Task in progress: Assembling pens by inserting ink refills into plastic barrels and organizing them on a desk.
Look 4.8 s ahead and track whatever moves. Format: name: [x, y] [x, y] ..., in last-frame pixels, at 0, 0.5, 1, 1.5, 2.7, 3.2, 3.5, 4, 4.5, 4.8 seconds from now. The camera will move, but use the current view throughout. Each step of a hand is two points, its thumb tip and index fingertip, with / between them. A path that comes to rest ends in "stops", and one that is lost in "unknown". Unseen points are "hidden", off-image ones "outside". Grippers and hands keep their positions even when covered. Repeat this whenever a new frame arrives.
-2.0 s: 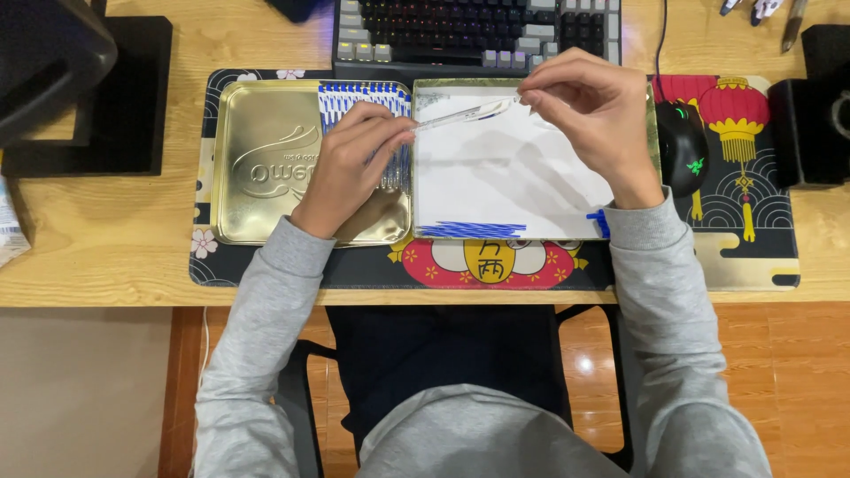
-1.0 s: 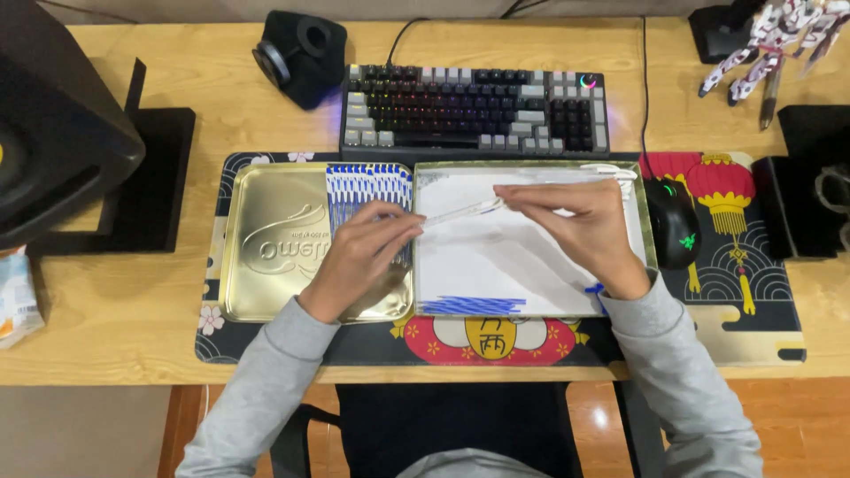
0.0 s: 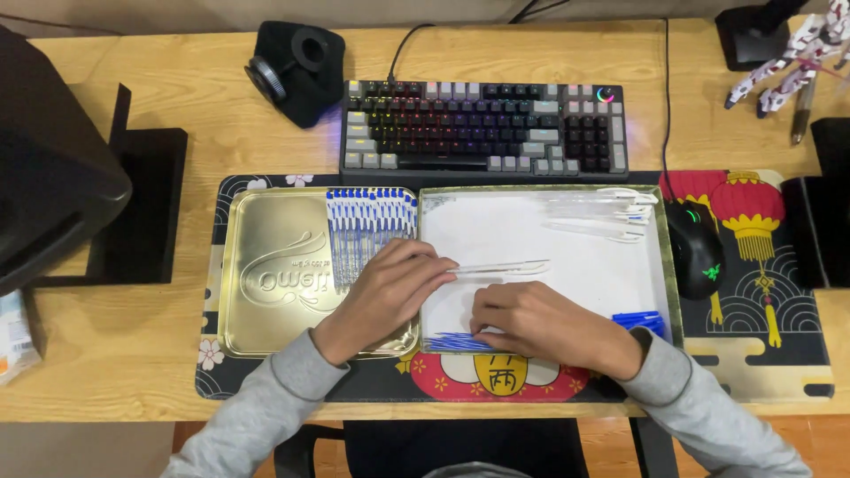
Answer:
clear pen barrel with white clip: [494, 268] [493, 267] [493, 269] [487, 261] [477, 249] [476, 254] [479, 255] [489, 265] stops
thin blue ink refill: hidden hidden hidden [491, 327] [623, 230] [618, 229] [606, 233] [499, 262] hidden hidden
left hand: [447, 278]/[455, 268] [446, 280]/[453, 270] [445, 282]/[453, 272] [439, 277]/[448, 265] [430, 271]/[437, 254] [432, 274]/[439, 257] [435, 274]/[440, 259] [437, 277]/[451, 263] [444, 283]/[451, 266] [443, 281]/[450, 266]
right hand: [478, 338]/[473, 329] [476, 335]/[473, 324] [477, 343]/[469, 330] [480, 333]/[475, 326] [623, 228]/[598, 229] [614, 225]/[593, 228] [599, 225]/[582, 232] [554, 289]/[537, 264] [628, 330]/[623, 324] [630, 326]/[625, 331]

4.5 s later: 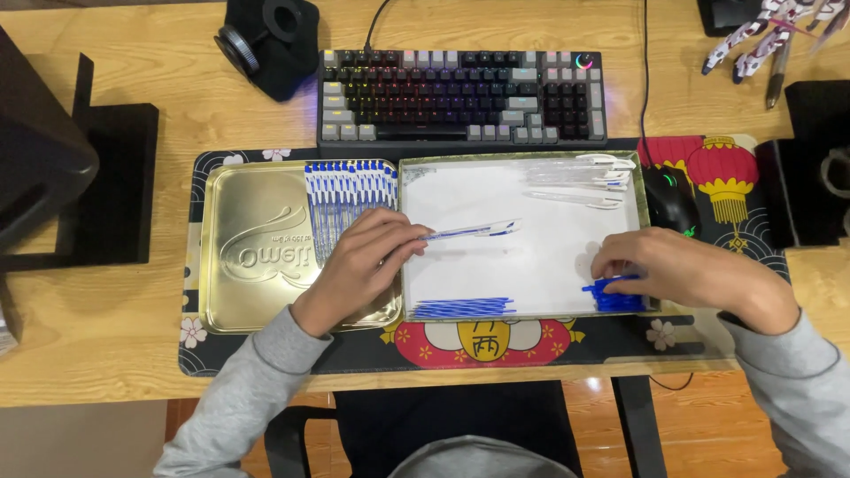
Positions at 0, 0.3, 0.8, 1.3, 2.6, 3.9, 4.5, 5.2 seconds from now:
clear pen barrel with white clip: [467, 231] [467, 232] [466, 228] [464, 228] [464, 231] [468, 251] [473, 256] [472, 267]
blue pen plunger: hidden hidden [575, 208] [550, 219] [543, 213] [516, 250] [518, 255] [523, 255]
left hand: [422, 250]/[429, 232] [422, 248]/[428, 232] [419, 247]/[426, 231] [412, 244]/[426, 232] [416, 248]/[427, 235] [420, 258]/[433, 244] [427, 264]/[437, 252] [428, 265]/[440, 256]
right hand: [605, 293]/[601, 287] [607, 288]/[602, 294] [548, 214]/[548, 179] [528, 224]/[528, 220] [523, 215]/[521, 212] [512, 256]/[483, 250] [480, 264]/[465, 257] [521, 274]/[474, 263]

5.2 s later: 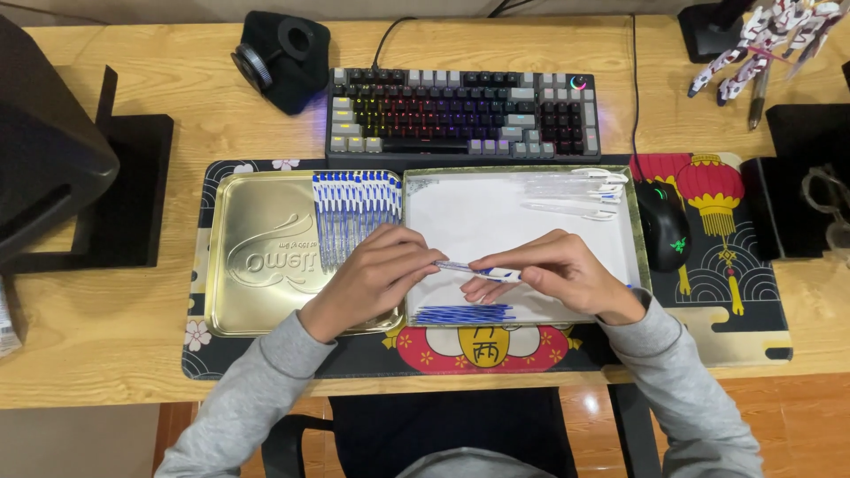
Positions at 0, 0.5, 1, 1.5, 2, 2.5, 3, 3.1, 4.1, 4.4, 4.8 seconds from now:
clear pen barrel with white clip: [475, 270] [489, 263] [323, 176] [285, 207] [285, 212] [288, 224] [305, 222] [311, 221] stops
left hand: [432, 268]/[444, 260] [439, 275]/[457, 258] [321, 232]/[319, 203] [294, 244]/[287, 210] [298, 252]/[281, 212] [299, 261]/[282, 216] [306, 257]/[304, 216] [314, 254]/[308, 216] [311, 242]/[315, 211] stops
right hand: [523, 273]/[477, 265] [491, 276]/[480, 260] [677, 237]/[711, 185] [659, 234]/[670, 184] [663, 244]/[672, 199] [665, 243]/[676, 198] [689, 227]/[689, 197] [660, 227]/[648, 208] [555, 213]/[550, 210] [555, 218]/[548, 212] [555, 227]/[545, 219]

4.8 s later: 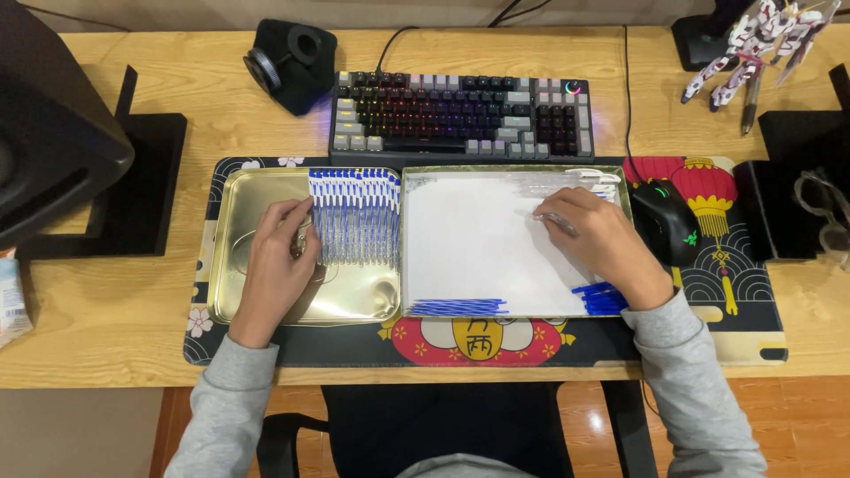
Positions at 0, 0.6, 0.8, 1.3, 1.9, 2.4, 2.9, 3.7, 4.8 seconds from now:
clear pen barrel with white clip: [558, 216] [547, 221] [514, 245] [486, 264] [451, 227] [450, 227] [449, 223] [443, 215] [425, 202]
left hand: [313, 233]/[313, 203] [304, 230]/[309, 200] [315, 225]/[328, 197] [445, 269]/[462, 252] [411, 241]/[419, 229] [411, 243]/[421, 232] [408, 236]/[418, 227] [405, 232]/[412, 216] [385, 227]/[393, 212]
right hand: [547, 222]/[537, 215] [538, 229]/[524, 219] [509, 254]/[495, 247] [469, 275]/[461, 263] [454, 320]/[449, 312] [443, 324]/[440, 320] [533, 304]/[519, 289] [589, 312]/[584, 304] [426, 214]/[420, 209]

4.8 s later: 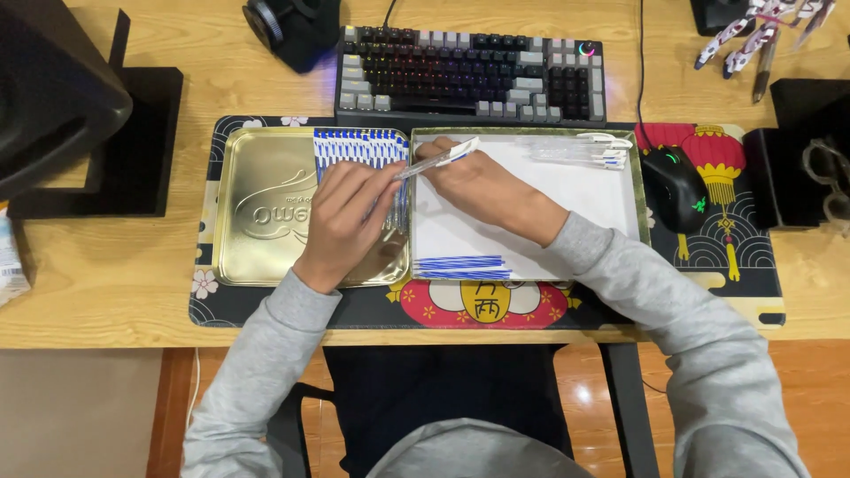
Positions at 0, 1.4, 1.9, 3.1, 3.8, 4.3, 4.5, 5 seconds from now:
clear pen barrel with white clip: [436, 161] [454, 180] [456, 180] [455, 185] [451, 183] [446, 176] stops
thin blue ink refill: hidden hidden hidden hidden [464, 271] [494, 239] [545, 182] [587, 145]
left hand: [397, 183]/[406, 166] [416, 196]/[425, 182] [418, 198]/[427, 185] [424, 203]/[433, 188] [423, 201]/[432, 187] [419, 199]/[426, 185] stops
right hand: [434, 175]/[428, 170] [498, 163]/[496, 153] [506, 164]/[503, 157] [466, 277]/[463, 269] [465, 273]/[465, 270] [484, 244]/[477, 240] [526, 190]/[529, 178] [575, 149]/[564, 135]

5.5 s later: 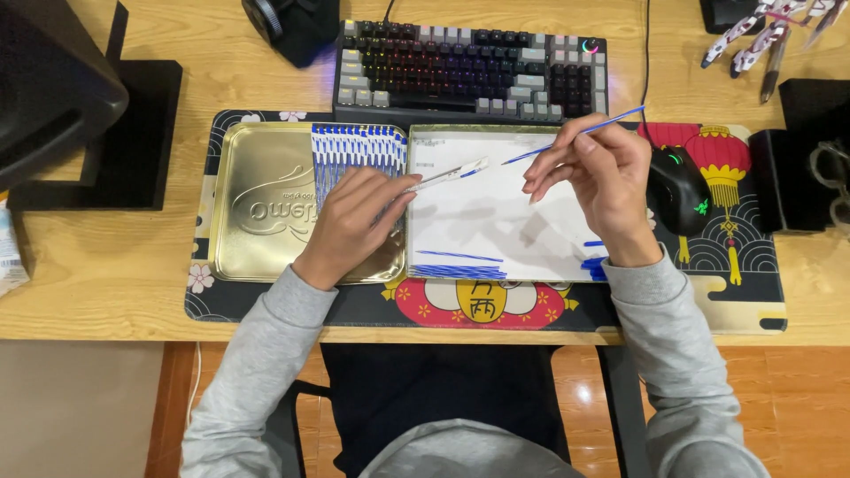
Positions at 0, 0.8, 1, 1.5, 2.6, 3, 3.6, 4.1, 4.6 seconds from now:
clear pen barrel with white clip: [446, 174] [445, 175] [445, 175] [446, 181] [464, 199] [459, 197] [460, 197] [462, 192] [457, 190]
thin blue ink refill: [575, 135] [559, 134] [555, 133] [482, 170] hidden hidden hidden hidden hidden
blue pen plunger: hidden hidden hidden hidden [601, 226] [550, 122] [547, 115] [526, 170] [527, 171]
left hand: [413, 196]/[422, 181] [411, 196]/[418, 182] [411, 197]/[419, 180] [415, 200]/[424, 186] [429, 213]/[434, 199] [426, 210]/[435, 200] [426, 211]/[434, 199] stops
right hand: [582, 136]/[557, 143] [567, 128]/[542, 128] [564, 127]/[540, 125] [498, 201]/[487, 139] [592, 238]/[591, 222] [546, 134]/[556, 122] [548, 130]/[554, 122] [525, 173]/[515, 171] [534, 167]/[513, 182]

